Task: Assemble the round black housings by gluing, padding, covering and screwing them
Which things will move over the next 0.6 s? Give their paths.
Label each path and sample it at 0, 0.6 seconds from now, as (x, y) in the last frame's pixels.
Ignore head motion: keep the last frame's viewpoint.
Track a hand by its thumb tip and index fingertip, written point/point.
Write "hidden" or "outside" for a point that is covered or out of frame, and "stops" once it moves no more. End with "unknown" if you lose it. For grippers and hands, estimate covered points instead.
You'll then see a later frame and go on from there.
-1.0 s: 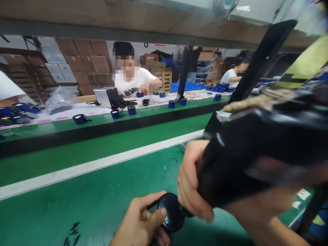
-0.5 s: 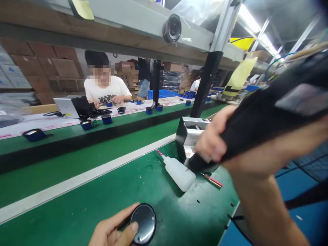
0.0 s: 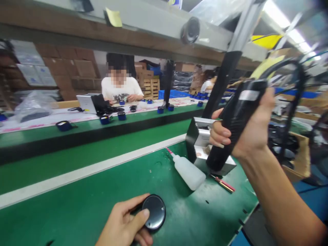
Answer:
black electric screwdriver: (236, 124) (150, 147)
right hand: (265, 89)/(214, 117) (182, 116)/(135, 161)

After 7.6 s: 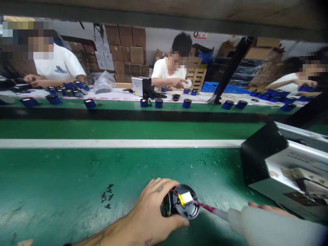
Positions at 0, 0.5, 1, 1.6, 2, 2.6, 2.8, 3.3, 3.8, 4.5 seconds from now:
round silver-backed circuit board: (167, 204) (164, 205) (164, 205) (169, 202) (171, 190) (179, 195) (179, 196) (180, 204) (179, 199) (191, 181)
small black plastic piece: hidden hidden (104, 197) (129, 187) (159, 195) (162, 183) (164, 188) (166, 195) hidden hidden
left hand: (185, 222)/(180, 188) (139, 198)/(144, 184) (108, 185)/(112, 191) (131, 182)/(129, 190) (163, 190)/(159, 196) (166, 179)/(162, 187) (168, 181)/(162, 189) (170, 188)/(163, 198) (171, 181)/(167, 193) (180, 189)/(182, 188)

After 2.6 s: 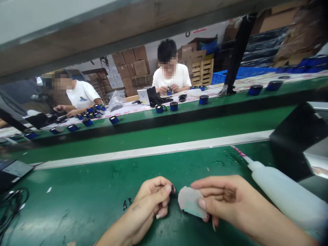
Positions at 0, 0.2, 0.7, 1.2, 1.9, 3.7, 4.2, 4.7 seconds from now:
round black housing with battery: (199, 204) (198, 205) (197, 208) (199, 207) (201, 205) (211, 218) (209, 220) (213, 219)
round silver-backed circuit board: (192, 202) (191, 203) (195, 212) (192, 207) (205, 187) (214, 222) (210, 224) (210, 223)
small black plastic piece: (173, 189) (175, 195) (179, 202) hidden hidden hidden hidden hidden
left hand: (176, 186)/(174, 194) (178, 188)/(175, 196) (181, 195)/(177, 205) (182, 188)/(180, 200) (195, 196)/(197, 194) (206, 209)/(202, 196) (202, 207)/(203, 197) (205, 215)/(209, 199)
right hand: (193, 197)/(186, 186) (192, 197)/(185, 196) (192, 202)/(185, 197) (199, 210)/(187, 204) (208, 192)/(199, 182) (223, 232)/(217, 219) (222, 227)/(208, 221) unknown

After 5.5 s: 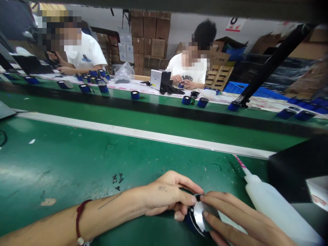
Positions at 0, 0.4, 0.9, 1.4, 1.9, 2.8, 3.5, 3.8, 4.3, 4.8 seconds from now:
left hand: (196, 203)/(205, 194) (195, 201)/(204, 194) (197, 201)/(204, 194) (197, 203)/(207, 196) (193, 206)/(209, 200) (200, 203)/(207, 198) (210, 200)/(209, 200) (213, 209)/(209, 199) (199, 203)/(202, 197) (200, 201)/(202, 197)
right hand: (218, 225)/(205, 216) (215, 226)/(203, 216) (218, 221)/(203, 215) (221, 216)/(202, 214) (223, 222)/(205, 219) (225, 216)/(206, 216) (217, 214)/(205, 220) (222, 215)/(206, 219) (224, 214)/(207, 217) (218, 219)/(205, 222)

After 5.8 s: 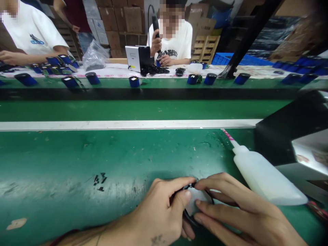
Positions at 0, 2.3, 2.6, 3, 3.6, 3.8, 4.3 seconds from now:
round black housing with battery: (196, 203) (179, 198) (179, 200) (180, 201) (181, 202) stops
round silver-backed circuit board: (196, 202) (180, 198) (180, 198) (181, 200) stops
round black cover: hidden (227, 224) (223, 222) (216, 218) (216, 218) (216, 218) (216, 211)
left hand: (191, 188)/(192, 180) (183, 189)/(178, 175) (178, 190)/(177, 177) (178, 189)/(178, 177) (176, 190)/(179, 178) (174, 189)/(179, 178) (174, 192)/(180, 180)
right hand: (207, 207)/(199, 214) outside/(218, 228) (256, 240)/(219, 209) outside/(223, 194) (223, 241)/(228, 189) (233, 233)/(222, 189) (228, 220)/(215, 192)

